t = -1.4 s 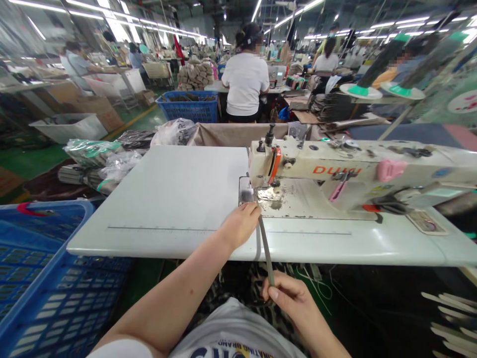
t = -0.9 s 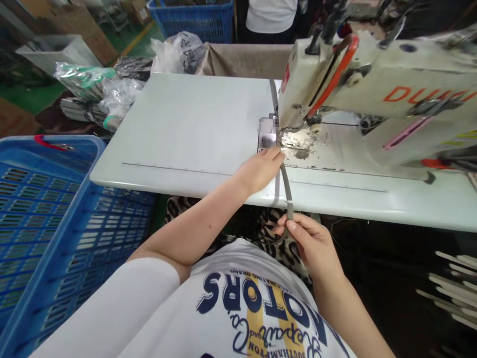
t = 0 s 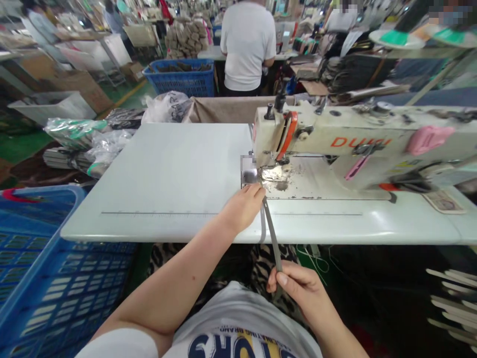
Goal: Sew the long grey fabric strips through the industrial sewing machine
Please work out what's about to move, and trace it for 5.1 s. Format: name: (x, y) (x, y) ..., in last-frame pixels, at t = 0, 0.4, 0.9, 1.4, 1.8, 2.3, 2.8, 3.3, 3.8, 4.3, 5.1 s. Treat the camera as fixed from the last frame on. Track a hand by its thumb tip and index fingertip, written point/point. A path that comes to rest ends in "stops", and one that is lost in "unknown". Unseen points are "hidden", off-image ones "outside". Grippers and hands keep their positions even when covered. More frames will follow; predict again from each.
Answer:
right hand: (274, 273)/(271, 288) (275, 270)/(269, 285) (276, 257)/(268, 264) (279, 265)/(270, 277) (277, 270)/(270, 282) (275, 269)/(269, 284) (271, 272)/(268, 279) (273, 263)/(267, 273) (274, 266)/(269, 280) (275, 263)/(270, 280) (271, 269)/(272, 278)

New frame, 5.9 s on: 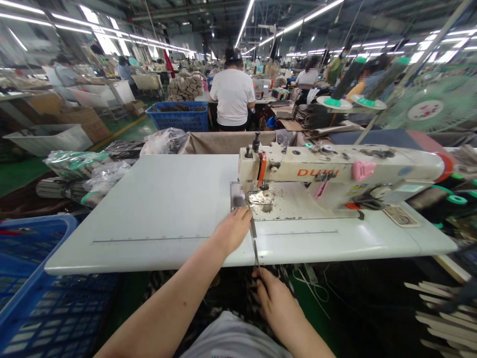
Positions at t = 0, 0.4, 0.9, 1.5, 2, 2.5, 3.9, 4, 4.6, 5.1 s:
right hand: (258, 279)/(251, 276) (256, 277)/(249, 296) (260, 283)/(257, 305) (258, 277)/(255, 284) (259, 281)/(256, 297) (260, 279)/(257, 297) (256, 275)/(252, 284) (257, 277)/(253, 287) (259, 273)/(254, 288) (258, 277)/(255, 296)

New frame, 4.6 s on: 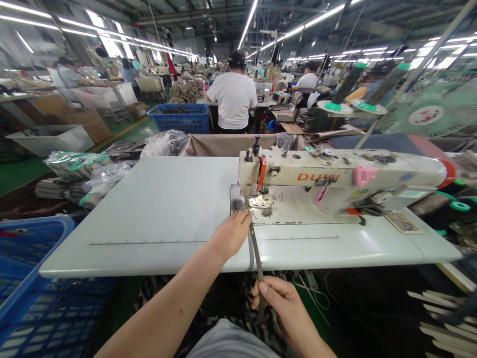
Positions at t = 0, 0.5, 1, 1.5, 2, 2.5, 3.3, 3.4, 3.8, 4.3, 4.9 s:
right hand: (257, 280)/(253, 295) (257, 284)/(253, 304) (253, 283)/(250, 290) (258, 291)/(254, 305) (257, 291)/(253, 310) (258, 291)/(254, 310) (256, 281)/(251, 287) (256, 282)/(252, 292) (257, 284)/(253, 301) (259, 281)/(255, 300) (258, 287)/(256, 305)

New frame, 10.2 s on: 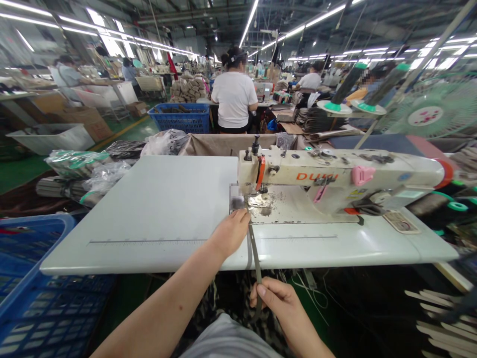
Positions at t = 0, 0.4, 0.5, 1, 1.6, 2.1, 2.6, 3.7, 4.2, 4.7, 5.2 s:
right hand: (256, 283)/(252, 301) (258, 282)/(254, 302) (258, 282)/(254, 302) (253, 288)/(255, 300) (256, 278)/(251, 288) (257, 280)/(252, 298) (257, 282)/(254, 302) (256, 282)/(253, 295) (256, 282)/(254, 297) (256, 282)/(255, 302) (255, 283)/(253, 293)

